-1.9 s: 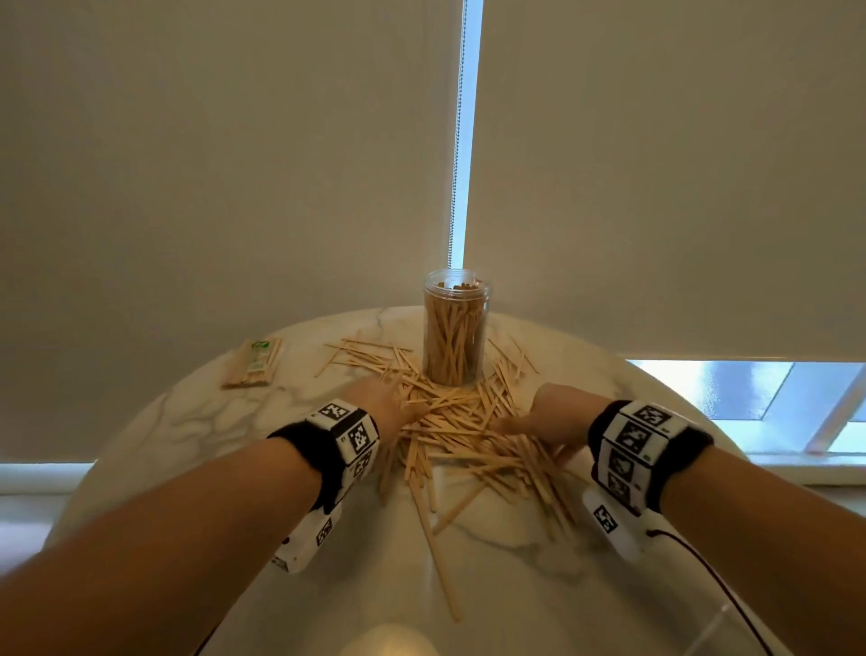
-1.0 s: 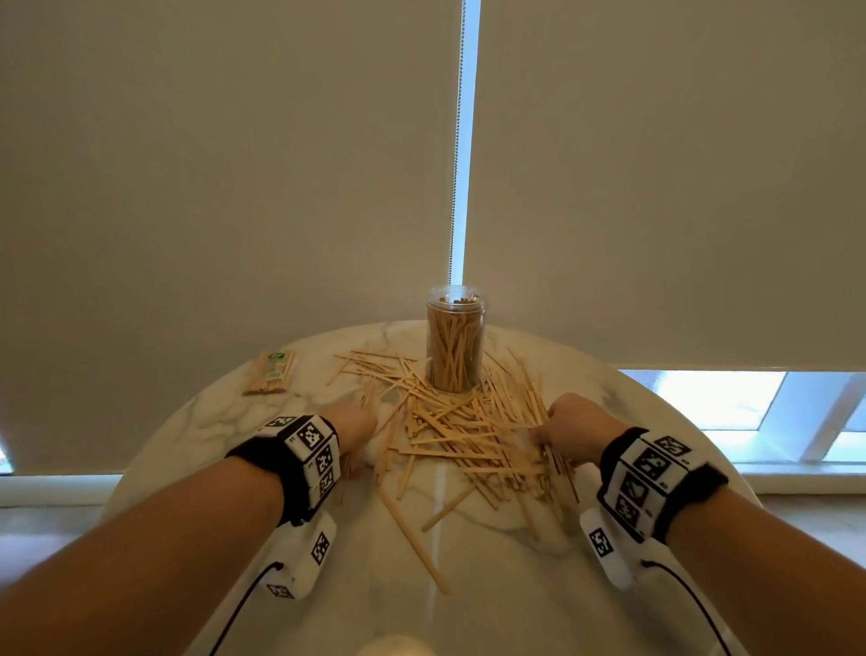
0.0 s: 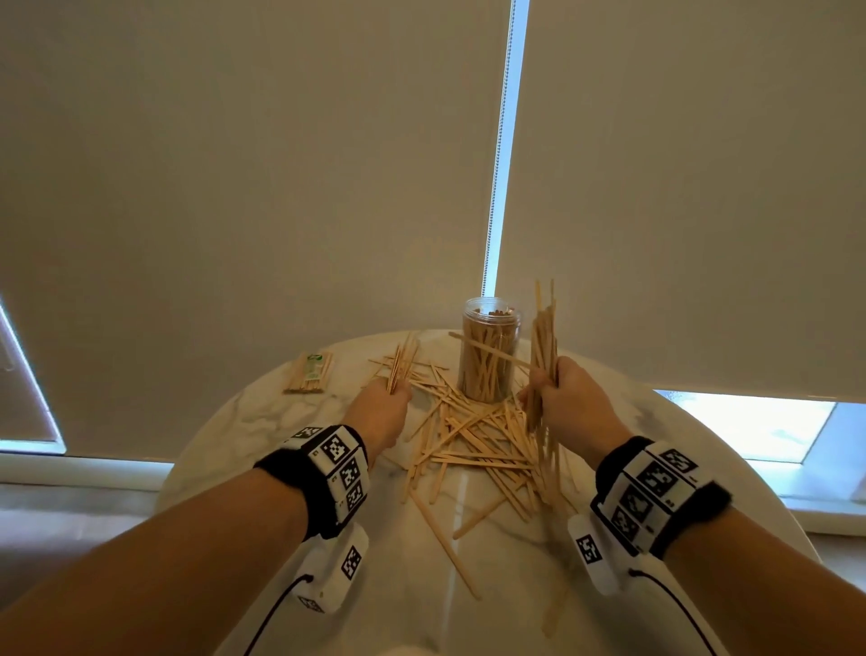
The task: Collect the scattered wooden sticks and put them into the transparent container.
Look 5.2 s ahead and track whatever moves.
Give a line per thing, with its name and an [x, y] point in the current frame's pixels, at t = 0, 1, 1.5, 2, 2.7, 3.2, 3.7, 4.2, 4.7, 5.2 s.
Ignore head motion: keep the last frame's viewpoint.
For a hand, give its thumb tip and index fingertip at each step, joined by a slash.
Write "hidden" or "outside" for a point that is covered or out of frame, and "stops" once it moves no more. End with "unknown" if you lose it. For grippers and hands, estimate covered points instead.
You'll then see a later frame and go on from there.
bundle of wooden sticks: [544, 379] [426, 334] [405, 330] [370, 326] [408, 343] [449, 331] [468, 340] [492, 367] [436, 308] [473, 307]
left hand: [407, 375]/[407, 395] [429, 308]/[437, 319] [401, 294]/[408, 301] [364, 290]/[374, 298] [406, 303]/[419, 317] [458, 306]/[472, 318] [489, 328]/[495, 346] [531, 378]/[527, 371] [432, 254]/[438, 270] [490, 274]/[493, 305]
right hand: [538, 367]/[529, 378] [446, 370]/[433, 365] [440, 389]/[442, 399] [507, 362]/[501, 377] [491, 355]/[485, 365] [479, 334]/[487, 338] [504, 327]/[502, 323] [536, 296]/[518, 325] [492, 395]/[479, 402] [481, 381]/[480, 392]

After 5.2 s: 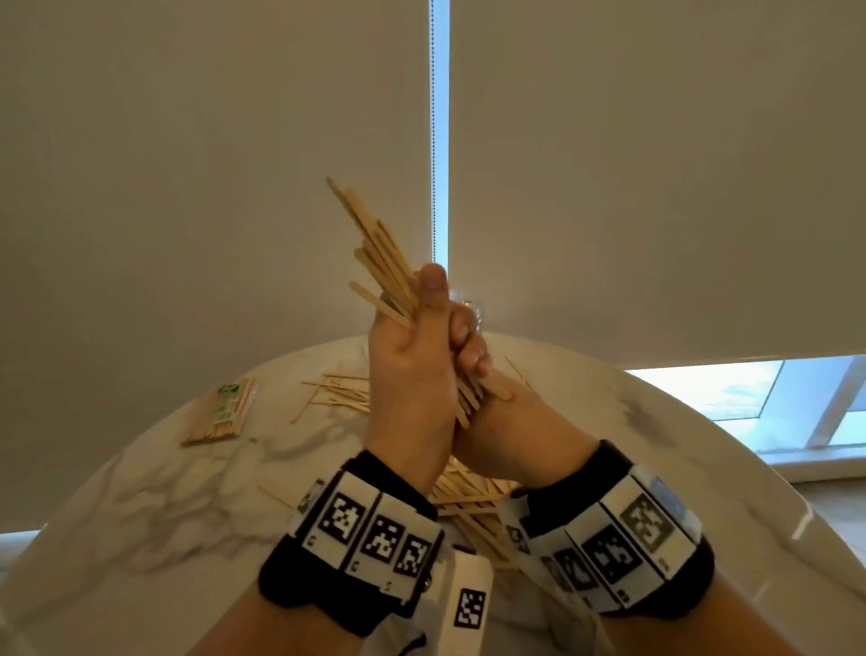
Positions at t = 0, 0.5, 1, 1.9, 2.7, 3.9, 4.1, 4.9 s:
bundle of wooden sticks: [415, 311] [487, 376] [504, 391] [441, 359] [452, 363] [449, 317] [452, 320] [452, 332]
left hand: [432, 261]/[443, 307] [521, 396]/[507, 404] [529, 426]/[536, 374] [415, 309]/[429, 340] [384, 289]/[447, 328] [482, 344]/[419, 294] [470, 343]/[413, 299] [470, 347]/[414, 295]
right hand: [439, 408]/[440, 421] [475, 292]/[490, 292] [535, 263]/[532, 285] [473, 317]/[476, 376] [486, 322]/[500, 378] [419, 292]/[441, 288] [435, 293]/[458, 290] [427, 306]/[444, 315]

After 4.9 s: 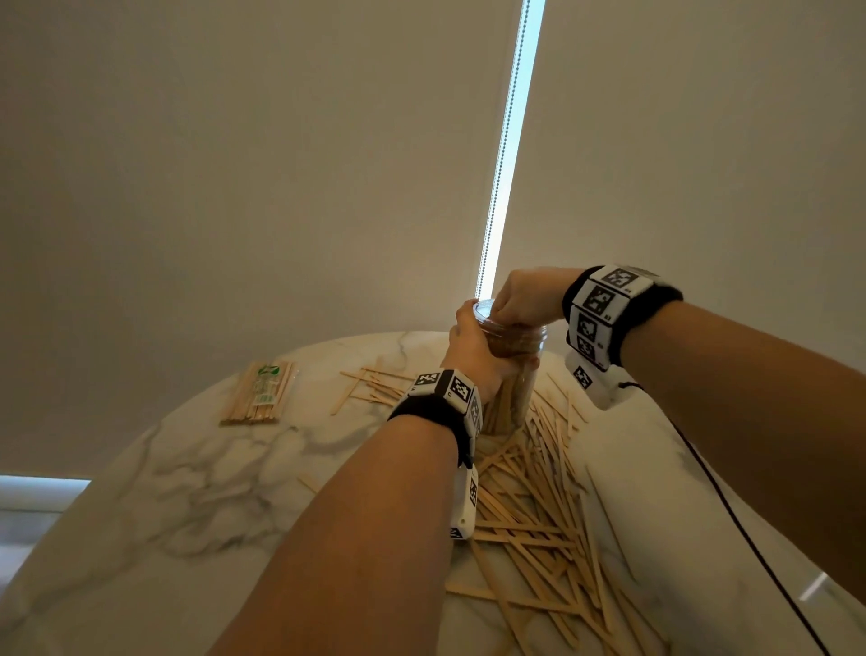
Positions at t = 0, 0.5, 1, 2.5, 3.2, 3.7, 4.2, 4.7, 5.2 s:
bundle of wooden sticks: hidden hidden hidden [541, 554] [571, 565] [593, 562] [484, 493] [464, 465] [416, 450]
left hand: [531, 364]/[475, 300] [513, 413]/[451, 374] outside [444, 492]/[391, 475] [414, 520]/[406, 496] [363, 514]/[357, 516] [545, 426]/[508, 475] [492, 428]/[502, 469] [436, 407]/[449, 429]
right hand: [490, 315]/[506, 326] [569, 392]/[585, 416] outside [492, 561]/[537, 529] [548, 579]/[562, 546] [585, 568]/[590, 577] [504, 529]/[486, 525] [472, 525]/[450, 524] [496, 482]/[506, 483]

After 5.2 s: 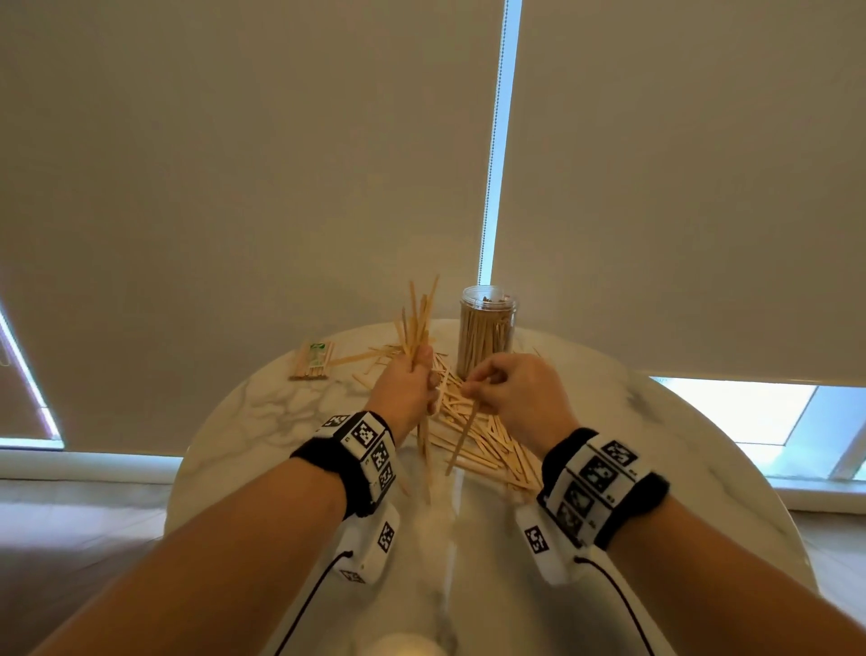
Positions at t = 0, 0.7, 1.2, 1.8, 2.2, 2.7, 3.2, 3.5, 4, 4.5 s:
bundle of wooden sticks: [418, 372] [471, 368] [455, 367] [408, 351] [360, 332] [428, 351] [464, 391] [468, 394] [454, 382] [449, 353]
left hand: [429, 345]/[439, 361] [478, 326]/[481, 375] [468, 330]/[481, 365] [403, 313]/[418, 334] [352, 305]/[369, 319] [451, 323]/[454, 352] [494, 380]/[492, 397] [507, 383]/[491, 408] [464, 339]/[472, 368] [461, 328]/[467, 340]
right hand: [463, 381]/[468, 381] [475, 379]/[448, 351] [511, 356]/[509, 358] [443, 417]/[442, 427] [463, 437]/[468, 459] [462, 372]/[457, 391] [463, 300]/[500, 286] [478, 308]/[468, 335] [463, 332]/[467, 332] [446, 358]/[447, 386]

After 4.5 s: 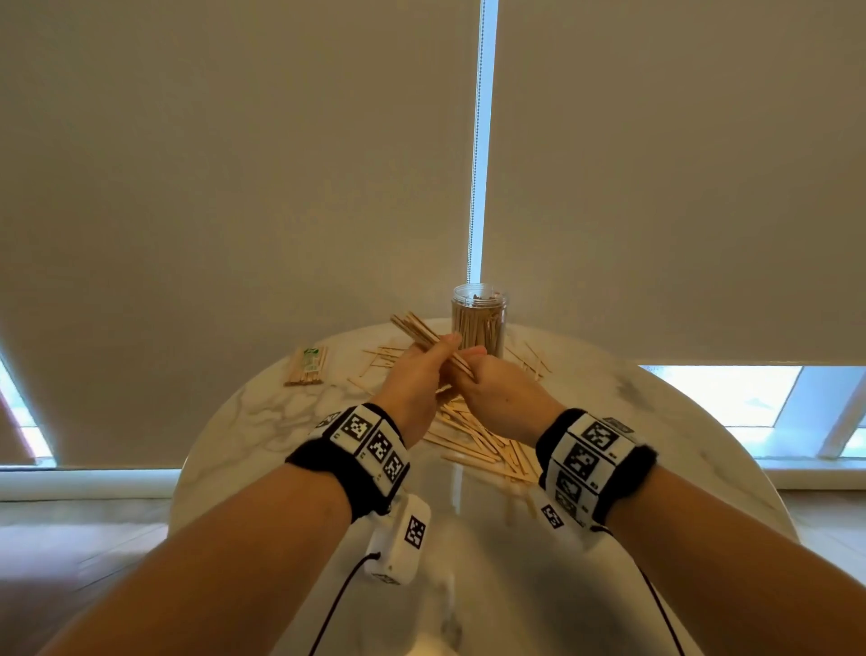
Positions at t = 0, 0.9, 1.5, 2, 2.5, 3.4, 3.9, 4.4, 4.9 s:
bundle of wooden sticks: [442, 352] [463, 370] [469, 370] [467, 367] [513, 272] [482, 308] [483, 321] [482, 325] hidden
left hand: [453, 327]/[459, 339] [439, 329]/[430, 365] [438, 313]/[445, 349] [429, 306]/[470, 336] [483, 314]/[437, 282] [493, 325]/[458, 290] [494, 323]/[456, 289] [493, 324]/[456, 287] [482, 322]/[435, 296]
right hand: [440, 357]/[441, 384] [470, 384]/[484, 373] [491, 371]/[505, 390] [457, 358]/[481, 397] [505, 255]/[515, 272] [466, 294]/[475, 291] [471, 297]/[480, 297] [472, 297]/[474, 299] [475, 274]/[483, 286]

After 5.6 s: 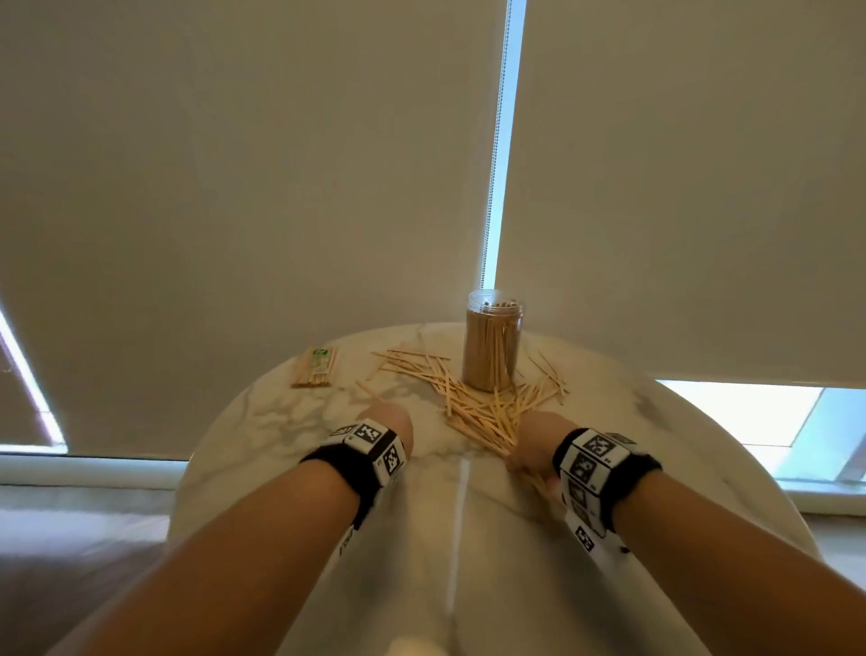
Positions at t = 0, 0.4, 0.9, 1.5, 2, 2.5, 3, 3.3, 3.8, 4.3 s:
bundle of wooden sticks: [511, 440] [528, 445] [473, 425] [419, 379] [480, 393] [441, 362] [461, 376] [472, 390] [493, 392] [477, 373]
left hand: [396, 440]/[391, 442] [437, 427]/[431, 450] [504, 389]/[497, 430] [447, 347]/[443, 382] [522, 385]/[511, 407] [384, 272]/[432, 342] [433, 325]/[455, 333] [438, 335]/[460, 337] [488, 336]/[491, 370] [461, 338]/[471, 366]
right hand: [509, 460]/[526, 458] [532, 465]/[542, 466] [481, 451]/[467, 455] [461, 342]/[471, 344] [450, 319]/[455, 350] [440, 456]/[444, 432] [469, 408]/[483, 437] [468, 411]/[482, 439] [498, 415]/[517, 430] [482, 364]/[508, 394]

